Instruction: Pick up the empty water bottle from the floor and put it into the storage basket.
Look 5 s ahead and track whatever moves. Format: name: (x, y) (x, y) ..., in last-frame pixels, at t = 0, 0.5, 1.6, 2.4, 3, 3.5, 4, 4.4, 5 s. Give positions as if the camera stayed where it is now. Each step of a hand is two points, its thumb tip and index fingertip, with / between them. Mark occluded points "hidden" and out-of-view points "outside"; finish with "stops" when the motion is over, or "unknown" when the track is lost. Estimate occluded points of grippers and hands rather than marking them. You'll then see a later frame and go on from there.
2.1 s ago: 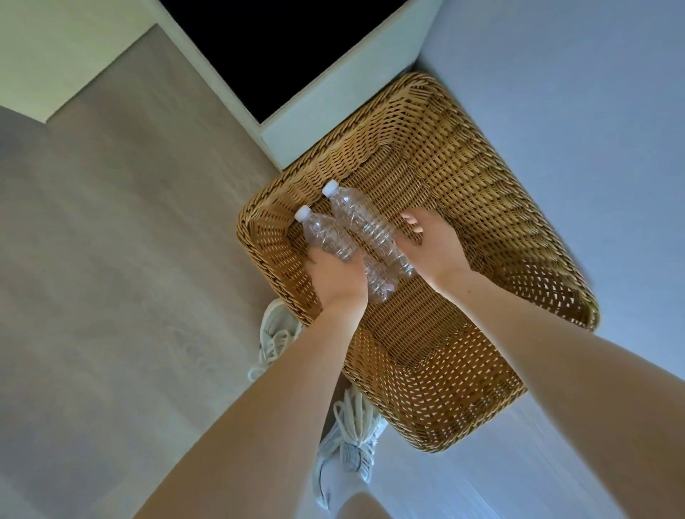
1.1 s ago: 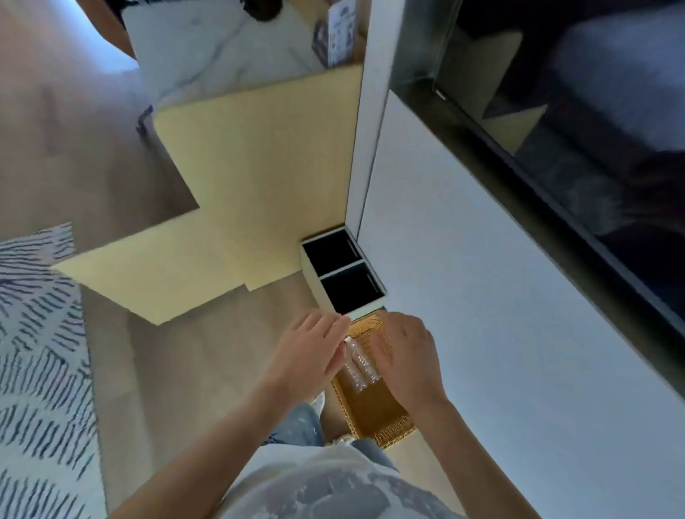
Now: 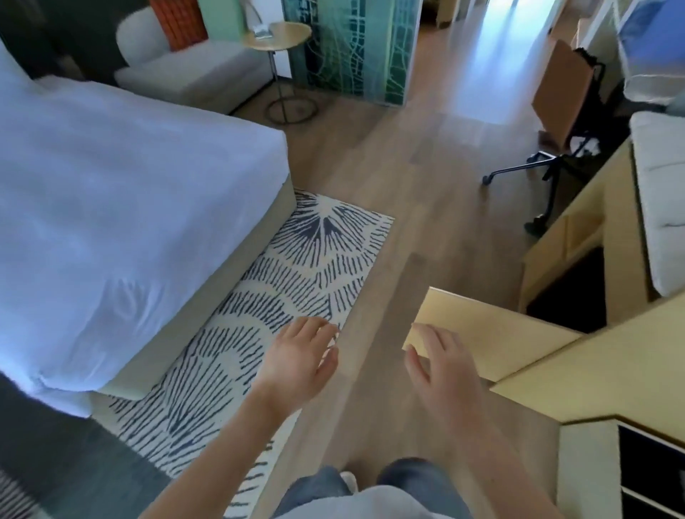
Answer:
clear plastic bottle with white cap: hidden hidden (454, 337) (454, 337) (454, 337) (455, 338) (463, 331) (497, 283) (595, 133)
dented clear plastic bottle with white cap: hidden hidden (485, 342) (485, 342) (485, 342) (482, 360) (477, 359) (505, 313) (622, 173)
left hand: (331, 349)/(332, 337) (366, 205)/(369, 200) (476, 104)/(486, 112) (531, 201)/(539, 212) (476, 323)/(484, 327) (453, 338)/(461, 336) (459, 331)/(463, 328) (489, 282)/(496, 281) (576, 141)/(602, 132)
right hand: (411, 352)/(417, 332) (410, 215)/(414, 206) (471, 164)/(483, 163) (520, 237)/(530, 242) (473, 336)/(479, 343) (463, 350)/(472, 358) (456, 341)/(459, 357) (478, 291)/(484, 308) (563, 158)/(591, 172)

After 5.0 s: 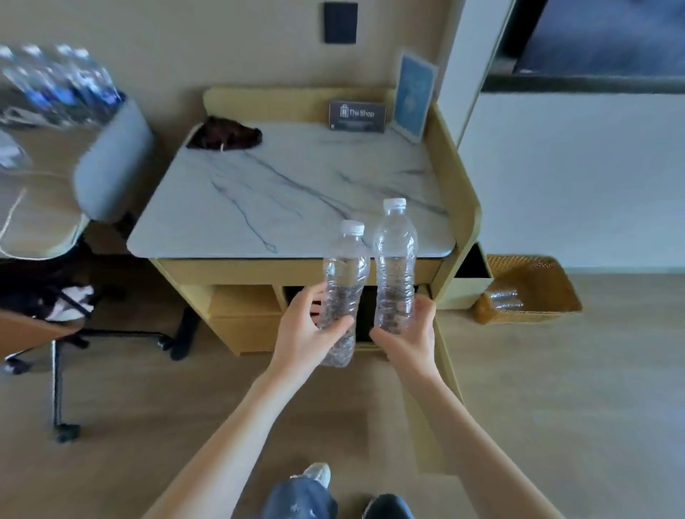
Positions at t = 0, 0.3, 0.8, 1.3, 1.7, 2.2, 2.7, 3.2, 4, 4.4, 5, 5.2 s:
clear plastic bottle with white cap: (342, 294) (360, 253) (581, 393) outside outside outside outside outside (669, 169) (636, 192) (534, 267) (517, 285)
dented clear plastic bottle with white cap: (395, 268) (459, 252) outside outside hidden outside outside outside (672, 155) (617, 169) (525, 248) (507, 266)
left hand: (351, 318)/(333, 286) (365, 281)/(351, 244) (577, 435)/(579, 376) outside outside outside outside outside outside/(656, 172) (645, 188)/(640, 190) (541, 259)/(531, 270) (524, 278)/(516, 289)
right hand: (373, 332)/(405, 298) (408, 310)/(443, 282) outside outside unknown

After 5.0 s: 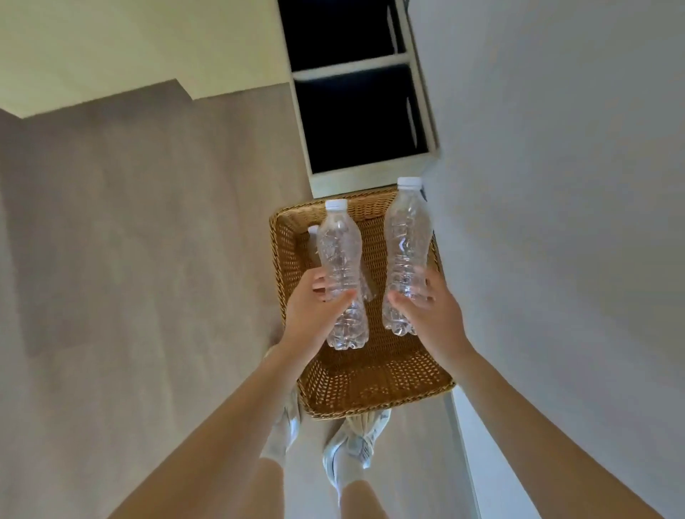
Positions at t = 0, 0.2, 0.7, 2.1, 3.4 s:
clear plastic bottle with white cap: (342, 275) (340, 278) (319, 274) (349, 264) hidden
dented clear plastic bottle with white cap: (406, 257) (392, 262) (385, 262) (375, 254) hidden
left hand: (356, 286)/(331, 267) (352, 286)/(330, 275) (330, 278)/(309, 273) (356, 271)/(335, 263) unknown
right hand: (388, 287)/(410, 262) (381, 287)/(399, 268) (376, 283)/(392, 270) (368, 276)/(392, 256) unknown

